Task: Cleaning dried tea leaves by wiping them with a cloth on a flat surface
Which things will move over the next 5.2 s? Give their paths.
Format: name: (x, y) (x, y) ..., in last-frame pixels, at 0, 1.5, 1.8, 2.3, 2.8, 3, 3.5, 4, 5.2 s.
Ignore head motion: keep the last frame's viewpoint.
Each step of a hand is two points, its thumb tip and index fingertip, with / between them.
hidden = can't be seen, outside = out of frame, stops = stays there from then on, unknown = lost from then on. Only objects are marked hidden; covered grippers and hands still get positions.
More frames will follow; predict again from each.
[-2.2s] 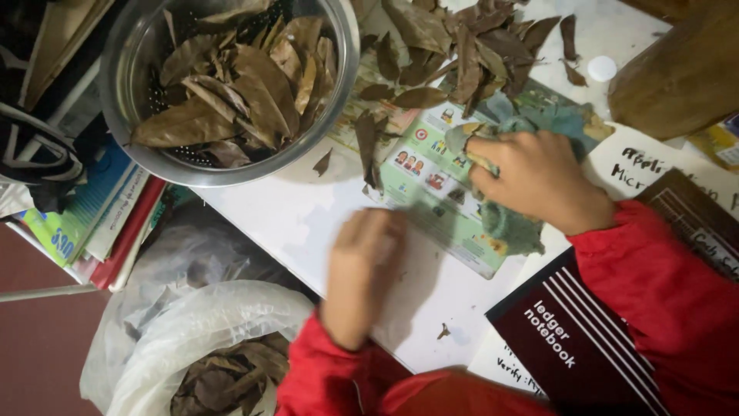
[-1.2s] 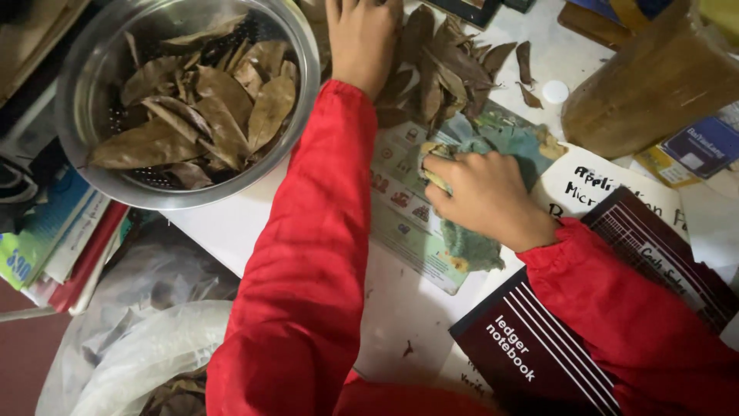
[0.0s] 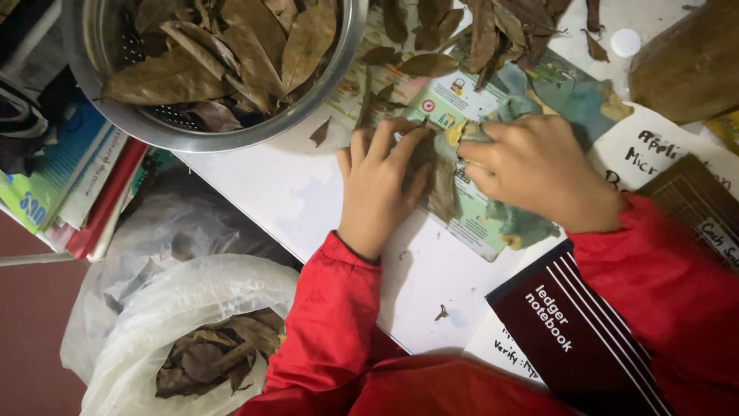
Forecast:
green and yellow cloth: (514, 191) (498, 165) (493, 166) (507, 177) (520, 159) (509, 144) (509, 158) (518, 149) (510, 165)
broad golden-brown dried leaf: (439, 176) (440, 190) (448, 193) (433, 168) (434, 161) (426, 164) (429, 164) (439, 176) (446, 181)
left hand: (427, 173)/(424, 138) (435, 174)/(421, 126) (445, 184)/(414, 120) (418, 163)/(414, 164) (438, 180)/(423, 135) (432, 186)/(423, 137) (434, 190)/(429, 143) (443, 201)/(439, 154) (438, 215)/(447, 162)
right hand: (474, 161)/(478, 160) (466, 147)/(453, 155) (456, 146)/(453, 153) (480, 155)/(472, 149) (513, 168)/(501, 171) (510, 173)/(489, 177) (500, 174)/(498, 183) (509, 191)/(509, 201) (505, 197)/(498, 216)

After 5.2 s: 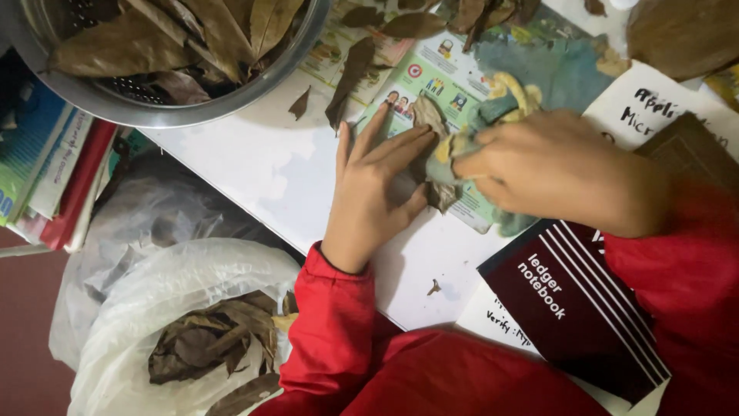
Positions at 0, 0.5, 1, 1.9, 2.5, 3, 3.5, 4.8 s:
green and yellow cloth: (499, 133) (494, 142) (491, 120) (496, 144) (494, 129) (480, 135) (485, 154) (530, 156)
broad golden-brown dried leaf: (432, 153) (427, 161) (427, 160) (431, 164) (426, 151) (425, 159) (428, 161) (409, 140)
left hand: (426, 190)/(433, 133) (417, 195)/(415, 108) (417, 197)/(419, 105) (424, 198)/(427, 127) (415, 197)/(415, 130) (420, 200)/(412, 116) (421, 202)/(409, 104) (398, 166)/(398, 170)
right hand: (494, 167)/(488, 188) (479, 136)/(462, 155) (476, 141)/(460, 168) (480, 122)/(477, 139) (493, 186)/(511, 215) (481, 149)/(487, 173) (476, 135)/(497, 152) (517, 158)/(482, 159)

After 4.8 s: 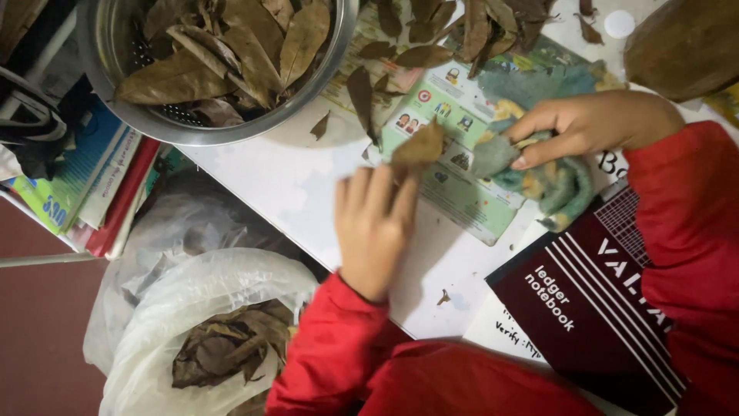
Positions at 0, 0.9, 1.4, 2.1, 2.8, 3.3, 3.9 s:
green and yellow cloth: (533, 168) (484, 142) (492, 135) (479, 123) (486, 115) (481, 141) (486, 138)
broad golden-brown dried leaf: (418, 150) (421, 137) (423, 141) (418, 151) (429, 166) (433, 139) (436, 147)
left hand: (408, 173)/(408, 177) (417, 223)/(409, 211) (414, 227)/(407, 217) (405, 232)/(400, 224) (414, 239)/(404, 225) (407, 232)/(403, 218) (413, 231)/(404, 221)
right hand: (521, 169)/(488, 171) (492, 195)/(438, 189) (477, 203)/(442, 203) (476, 126)/(457, 117) (464, 144)/(448, 143) (457, 208)/(442, 203) (464, 215)/(443, 203)

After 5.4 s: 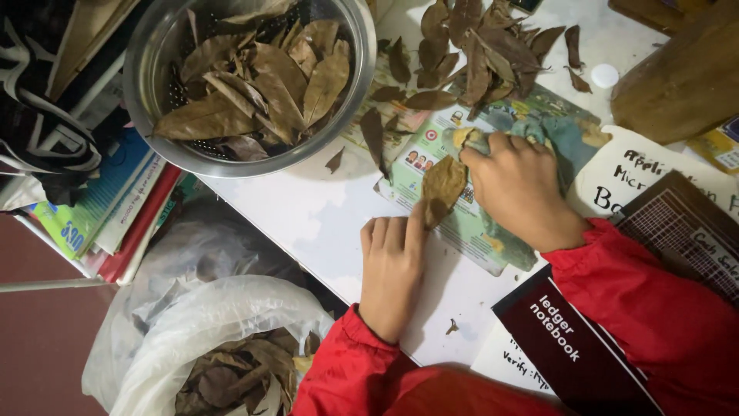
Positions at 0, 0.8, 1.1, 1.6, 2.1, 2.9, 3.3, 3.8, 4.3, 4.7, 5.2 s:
green and yellow cloth: (508, 156) (516, 160) (517, 157) (514, 154) (492, 187) (511, 159) (512, 162) (509, 152) (508, 153) (515, 191) (511, 212)
broad golden-brown dried leaf: (442, 188) (235, 66) (237, 72) stops
reddish-brown dried leaf with pale underside: hidden hidden hidden outside (428, 174) (433, 170) (433, 171) (434, 182) (436, 188) (437, 196) (436, 223)
left hand: (416, 226)/(419, 205) (372, 61)/(356, 47) (477, 11)/(460, 5) (465, 10)/outside (434, 204)/(423, 174) (435, 236)/(428, 205) (436, 236)/(429, 204) (430, 232)/(428, 205) (434, 231)/(427, 215) (452, 212)/(428, 175) (454, 230)/(420, 171)
right hand: (480, 160)/(468, 162) (484, 177)/(473, 162) (489, 173)/(491, 177) (479, 172)/(475, 166) (484, 164)/(478, 174) (483, 205)/(462, 196) (468, 209)/(459, 207) (480, 176)/(468, 174) (475, 190)/(470, 196) (496, 263)/(494, 270) (499, 199)/(501, 228)

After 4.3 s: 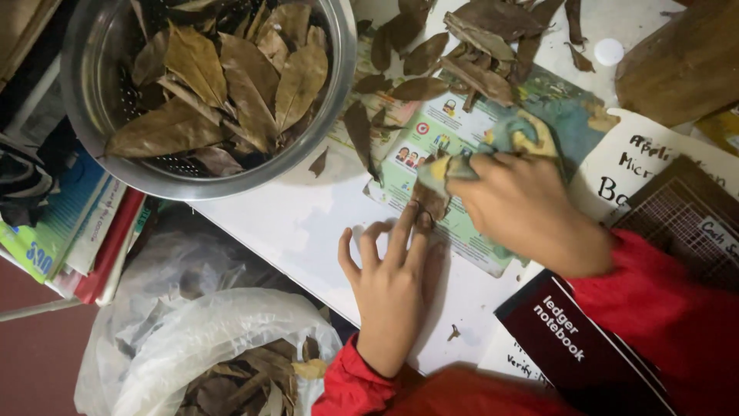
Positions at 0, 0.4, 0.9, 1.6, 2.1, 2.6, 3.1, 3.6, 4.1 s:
green and yellow cloth: (508, 150) (517, 193) (512, 213) (501, 184) (507, 185) (501, 179) (516, 198) (505, 180) (508, 164)
reddish-brown dried leaf with pale underside: (431, 194) (432, 197) (433, 226) (435, 195) (422, 216) (430, 202) (446, 210) (441, 193) (434, 207)
left hand: (432, 241)/(423, 225) (449, 218)/(421, 180) (453, 237)/(412, 177) (428, 260)/(421, 237) (426, 254)/(422, 237) (424, 258)/(420, 238) (407, 252)/(412, 237) (420, 252)/(420, 234) (420, 254)/(417, 228)
right hand: (473, 192)/(468, 199) (499, 272)/(497, 278) (499, 200)/(502, 231) (475, 233)/(446, 228) (491, 247)/(468, 250) (500, 228)/(488, 221) (494, 182)/(492, 197) (481, 232)/(470, 239) (497, 216)/(474, 196)

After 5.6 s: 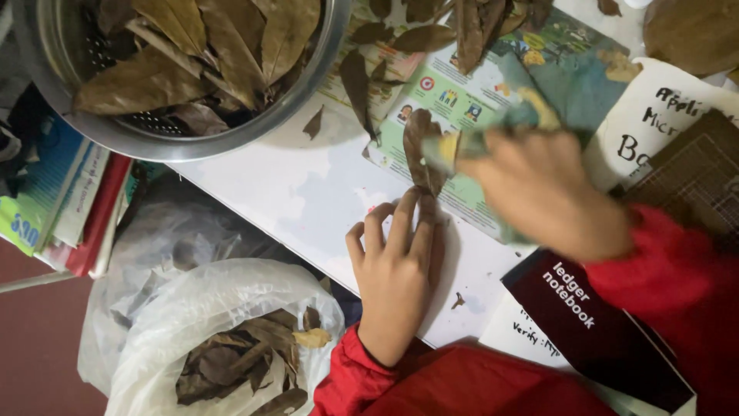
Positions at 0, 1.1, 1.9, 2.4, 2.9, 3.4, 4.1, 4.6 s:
green and yellow cloth: (514, 127) (512, 131) (520, 127) (532, 128) (517, 123) (511, 176) (513, 196) (509, 198)
reddish-brown dried leaf with pale underside: (423, 150) (433, 166) (185, 52) stops
narrow curled brown dried leaf: (468, 37) (468, 37) (468, 37) (476, 22) (474, 88) (420, 127) (435, 151) (445, 154)
left hand: (433, 221)/(423, 207) (430, 210)/(423, 220) (222, 84)/(200, 88) (476, 79)/(472, 49) (429, 114)/(433, 107) (393, 185)/(409, 149) (426, 168)/(439, 149) (425, 154)/(430, 160)
right hand: (487, 161)/(476, 165) (474, 155)/(460, 151) (477, 142)/(474, 143) (474, 152)/(481, 163) (478, 150)/(468, 150) (504, 131)/(486, 129) (471, 190)/(477, 173) (456, 193)/(465, 154)

